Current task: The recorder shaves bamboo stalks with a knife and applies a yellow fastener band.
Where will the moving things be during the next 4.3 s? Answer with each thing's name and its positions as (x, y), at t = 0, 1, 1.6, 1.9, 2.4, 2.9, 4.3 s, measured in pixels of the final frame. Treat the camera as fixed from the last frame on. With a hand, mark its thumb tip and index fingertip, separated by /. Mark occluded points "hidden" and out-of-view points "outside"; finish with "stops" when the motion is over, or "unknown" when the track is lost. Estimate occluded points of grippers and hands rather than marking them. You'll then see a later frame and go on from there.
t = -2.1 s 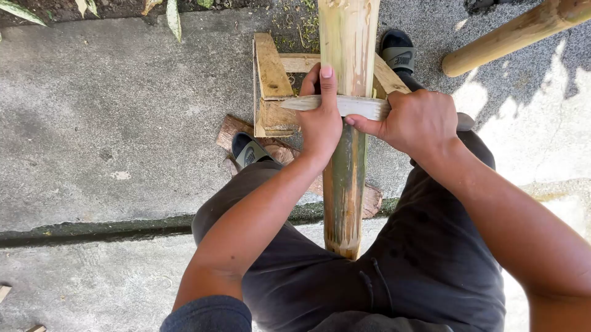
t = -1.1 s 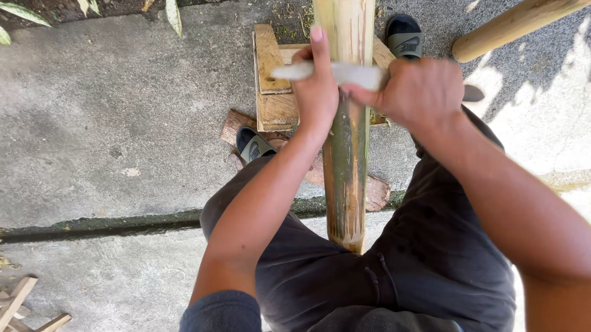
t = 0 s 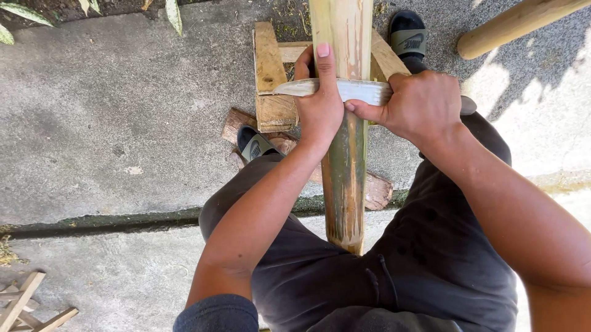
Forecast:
straight knife with dark handle: (373, 93) (372, 5) (372, 13) (373, 93) (368, 81) (365, 81) (370, 103)
left hand: (324, 52)/(324, 47) outside outside/(330, 19) (324, 53)/(324, 48) (327, 42)/(319, 34) (319, 40)/(321, 43) (327, 62)/(324, 58)
right hand: (348, 111)/(401, 99) (347, 20)/(379, 9) (354, 41)/(395, 20) (350, 107)/(399, 101) (348, 91)/(395, 88) (343, 96)/(390, 85) (347, 113)/(392, 106)

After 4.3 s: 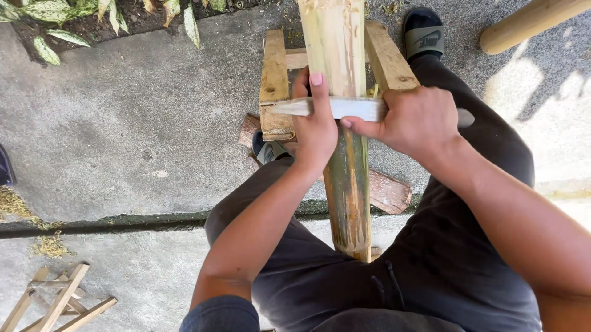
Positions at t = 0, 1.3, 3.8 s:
left hand: (318, 73)/(320, 66) (325, 80)/(314, 71) outside
right hand: (345, 123)/(396, 111) (348, 129)/(396, 116) outside/(359, 13)

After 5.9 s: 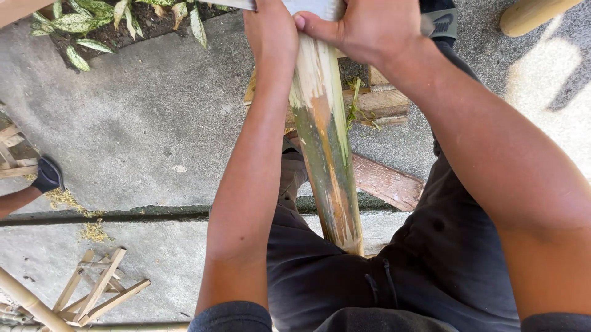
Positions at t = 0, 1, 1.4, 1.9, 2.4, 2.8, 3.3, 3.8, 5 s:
straight knife with dark handle: (325, 6) (326, 41) (342, 84) (342, 82) (335, 65) (333, 65) (323, 57) (400, 16) outside
partly shaved green bamboo pole: (321, 120) (321, 120) (321, 120) (321, 120) (321, 120) (321, 120) (321, 120) (312, 118) (332, 151)
left hand: outside/(279, 1) (266, 16)/(292, 27) (286, 54)/(291, 52) (283, 53)/(283, 49) (273, 40)/(283, 41) (268, 37)/(282, 39) (268, 32)/(285, 43) (302, 38)/(266, 27) (169, 131)/(182, 139)

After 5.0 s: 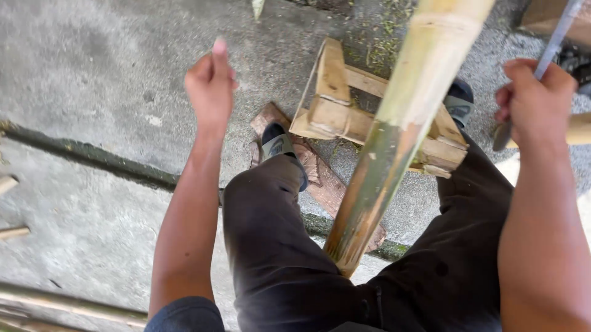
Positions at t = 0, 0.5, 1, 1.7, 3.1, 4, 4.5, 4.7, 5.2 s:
straight knife with dark handle: (545, 61) hidden hidden hidden (431, 203) (476, 309) (515, 306) (507, 301) (500, 297)
partly shaved green bamboo pole: (392, 143) (392, 143) (410, 173) (435, 213) (382, 234) (390, 251) (384, 273) (390, 269) (386, 249)
curved machete with wooden handle: hidden (248, 199) (242, 193) (202, 190) hidden hidden hidden hidden hidden
left hand: (227, 52)/(230, 69) (235, 198)/(235, 205) (261, 181)/(248, 176) (209, 170)/(194, 170) (375, 307)/(343, 260) (374, 319)/(363, 277) outside/(346, 289) outside/(350, 289) (375, 323)/(350, 268)

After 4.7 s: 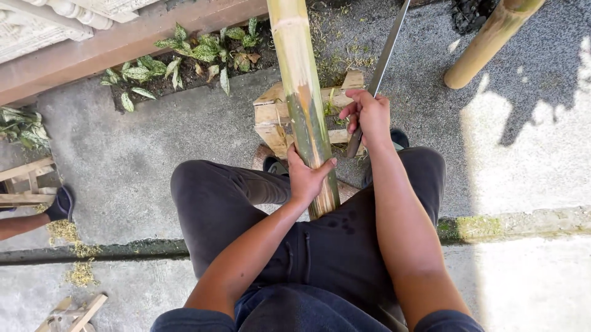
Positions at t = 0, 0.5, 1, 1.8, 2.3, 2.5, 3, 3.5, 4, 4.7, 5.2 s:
straight knife with dark handle: (379, 76) (372, 75) (354, 52) (344, 40) (356, 50) (357, 51) (369, 46) (366, 29) (358, 41) (331, 76) (320, 76)
partly shaved green bamboo pole: (305, 103) (301, 99) (299, 91) (296, 84) (299, 85) (293, 87) (301, 71) (296, 42) (299, 55) (306, 69) (306, 69)
left hand: (334, 160)/(299, 141) (327, 154)/(301, 138) (322, 148)/(311, 134) (318, 138)/(307, 122) (322, 175)/(313, 153) (320, 175)/(311, 154) (326, 146)/(311, 138) (322, 116)/(308, 115) (320, 121)/(306, 118) (252, 60)/(244, 51) (296, 60)/(282, 48)
right hand: (358, 95)/(347, 94) (355, 94)/(346, 95) (342, 79)/(346, 67) (340, 43)/(339, 55) (334, 59)/(344, 62) (334, 64)/(345, 65) (347, 62)/(355, 64) (342, 46)/(350, 48) (351, 48)/(349, 56) (333, 84)/(349, 83) (321, 93)/(346, 79)

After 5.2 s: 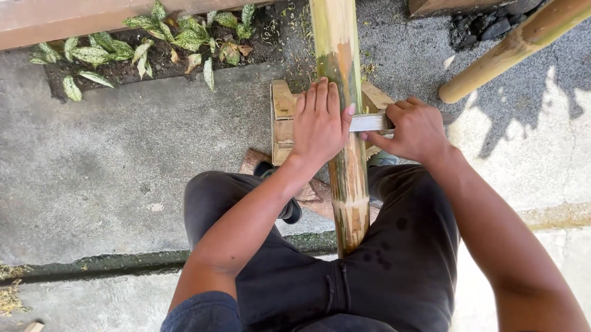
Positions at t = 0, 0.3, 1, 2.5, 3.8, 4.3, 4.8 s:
straight knife with dark handle: (371, 122) (376, 116) (375, 106) (379, 94) hidden hidden (373, 67)
left hand: (350, 104)/(330, 82) (347, 93)/(324, 72) (344, 74)/(317, 55) (351, 63)/(330, 62) unknown
right hand: (365, 138)/(396, 126) (355, 133)/(395, 122) (352, 120)/(395, 113) (358, 105)/(400, 102) unknown

